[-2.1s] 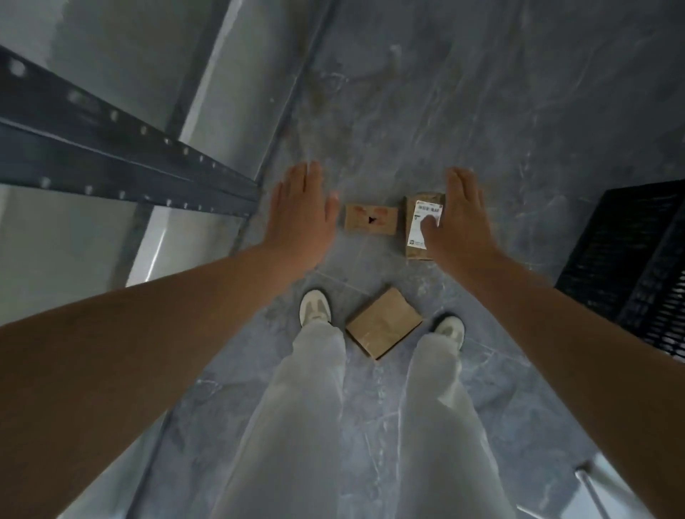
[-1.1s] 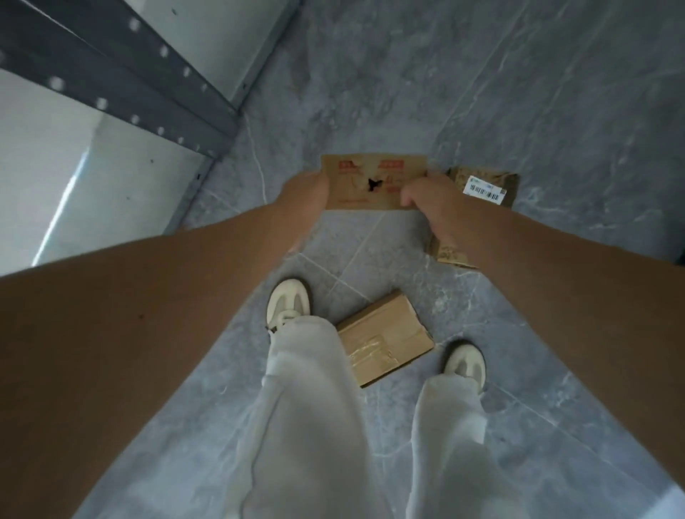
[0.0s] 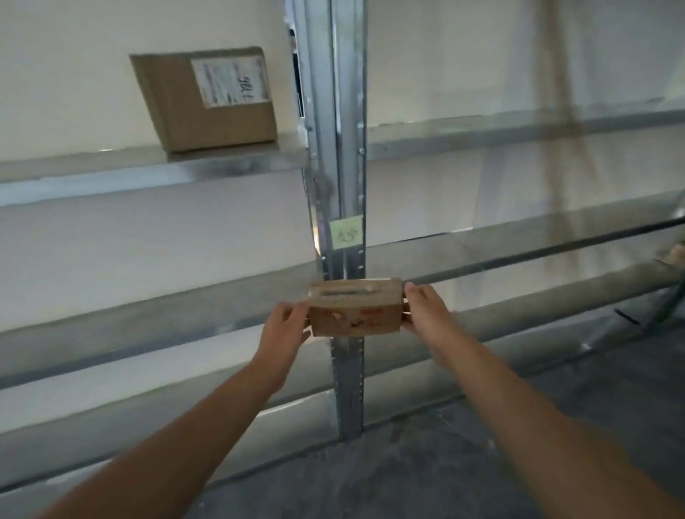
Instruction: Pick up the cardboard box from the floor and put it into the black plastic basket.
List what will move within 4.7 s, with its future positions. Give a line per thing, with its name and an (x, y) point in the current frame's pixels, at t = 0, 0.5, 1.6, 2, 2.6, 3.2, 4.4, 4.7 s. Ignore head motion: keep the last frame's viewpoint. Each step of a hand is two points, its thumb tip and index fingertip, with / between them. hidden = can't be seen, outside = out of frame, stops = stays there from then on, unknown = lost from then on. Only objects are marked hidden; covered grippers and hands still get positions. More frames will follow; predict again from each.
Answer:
small cardboard box with red print: (355, 307) (52, 327) outside outside outside outside outside outside
left hand: (308, 298)/(309, 308) outside outside outside outside unknown
right hand: (407, 284)/(399, 293) (119, 291)/(116, 302) outside outside outside outside outside outside

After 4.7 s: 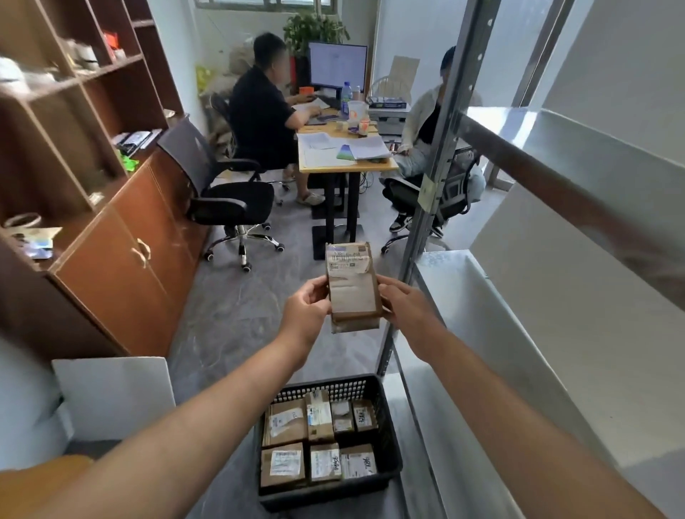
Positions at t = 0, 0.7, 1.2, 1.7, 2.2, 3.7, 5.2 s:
small cardboard box with red print: (352, 286) (330, 290) (351, 348) (354, 406) (341, 409) hidden hidden
left hand: (331, 305)/(329, 279) (313, 306)/(316, 284) (336, 372)/(338, 348) (353, 422)/(353, 405) (348, 427)/(340, 413) (319, 88)/(308, 52) unknown
right hand: (381, 289)/(367, 279) (345, 294)/(344, 288) (364, 357)/(360, 347) (366, 410)/(364, 402) (349, 425)/(351, 414) (338, 97)/(353, 52) unknown

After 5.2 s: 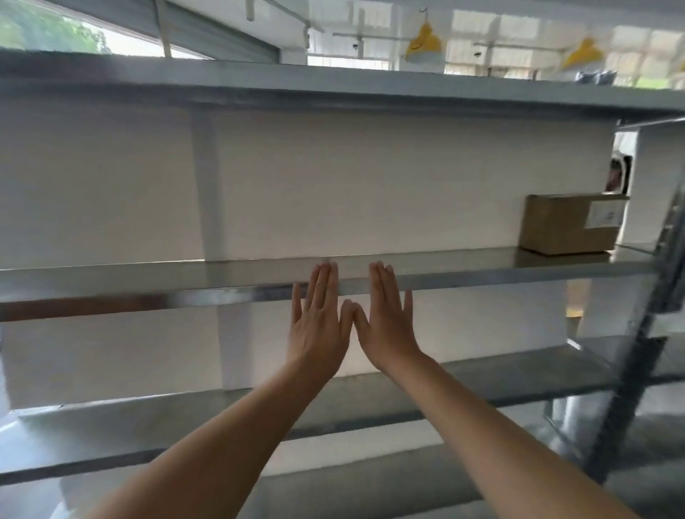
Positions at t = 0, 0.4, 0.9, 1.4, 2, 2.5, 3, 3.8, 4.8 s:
left hand: (346, 297)/(329, 261) (544, 329)/(529, 289) outside outside outside outside outside outside outside
right hand: (354, 299)/(375, 261) (578, 350)/(609, 314) outside outside outside outside outside outside outside

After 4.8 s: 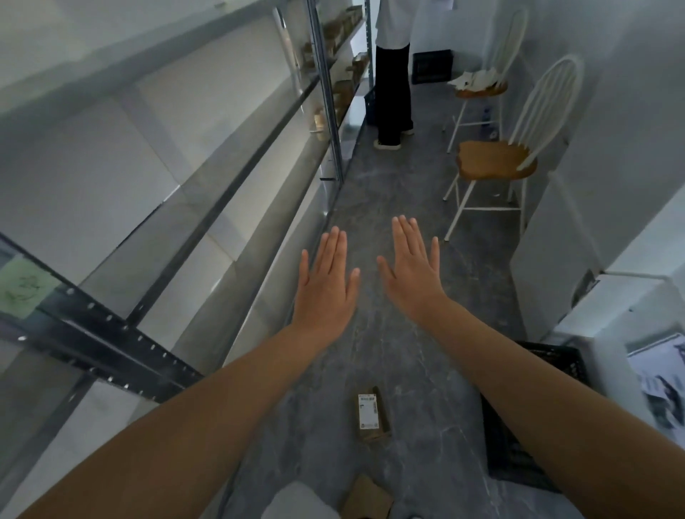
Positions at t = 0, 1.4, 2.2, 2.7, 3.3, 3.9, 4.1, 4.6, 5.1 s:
worn dark cardboard box with white label: (371, 414) (368, 412) (307, 290) (162, 278) outside hidden hidden hidden hidden
left hand: (353, 266)/(338, 230) (354, 421)/(357, 422) (286, 299)/(289, 292) (113, 307)/(117, 303) outside unknown
right hand: (385, 253)/(400, 217) (379, 414)/(378, 415) (329, 290)/(318, 291) (191, 244)/(183, 248) outside unknown

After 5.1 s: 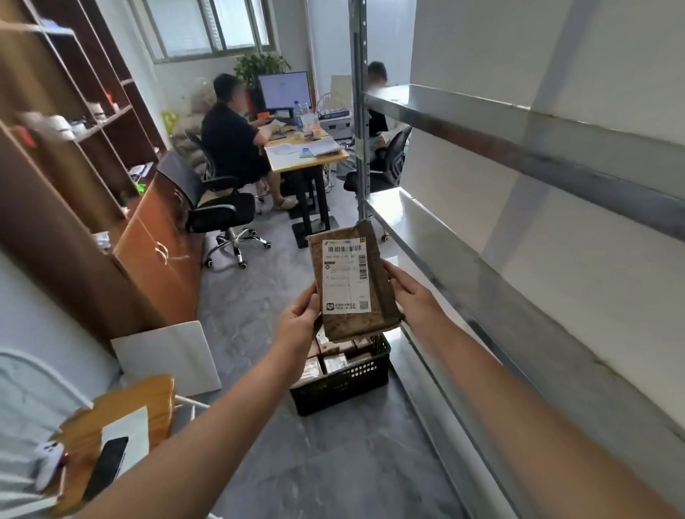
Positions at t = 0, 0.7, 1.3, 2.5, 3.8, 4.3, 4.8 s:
worn dark cardboard box with white label: (353, 281) (305, 236) (259, 208) (329, 192) (336, 268) (356, 328) (359, 345)
left hand: (318, 299)/(326, 284) (293, 262)/(300, 249) (259, 237)/(265, 227) (323, 218)/(298, 219) (320, 286)/(323, 285) (343, 342)/(347, 339) (349, 354)/(349, 356)
right hand: (392, 280)/(380, 263) (349, 241)/(337, 229) (306, 217)/(296, 209) (360, 190)/(357, 204) (363, 268)/(360, 263) (373, 324)/(372, 313) (373, 346)/(376, 330)

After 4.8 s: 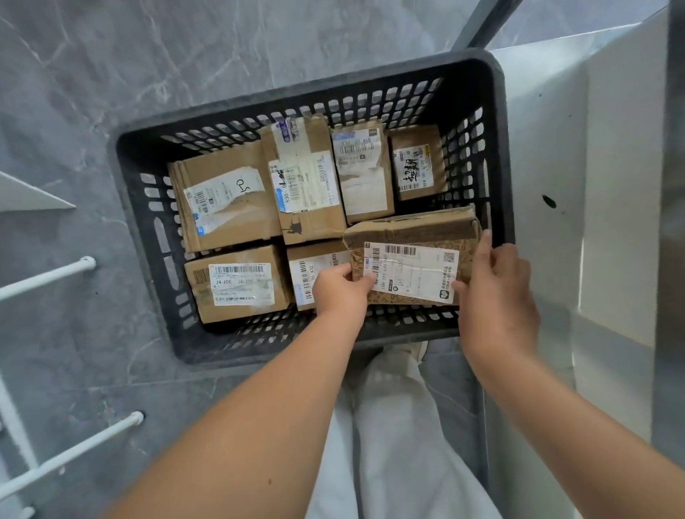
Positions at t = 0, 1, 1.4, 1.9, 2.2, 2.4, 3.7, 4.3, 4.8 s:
worn dark cardboard box with white label: (412, 260) (411, 256) (480, 406) hidden hidden hidden hidden hidden hidden
left hand: (370, 270)/(369, 270) (341, 259)/(333, 267) unknown
right hand: (459, 284)/(496, 226) (418, 276)/(429, 211) unknown

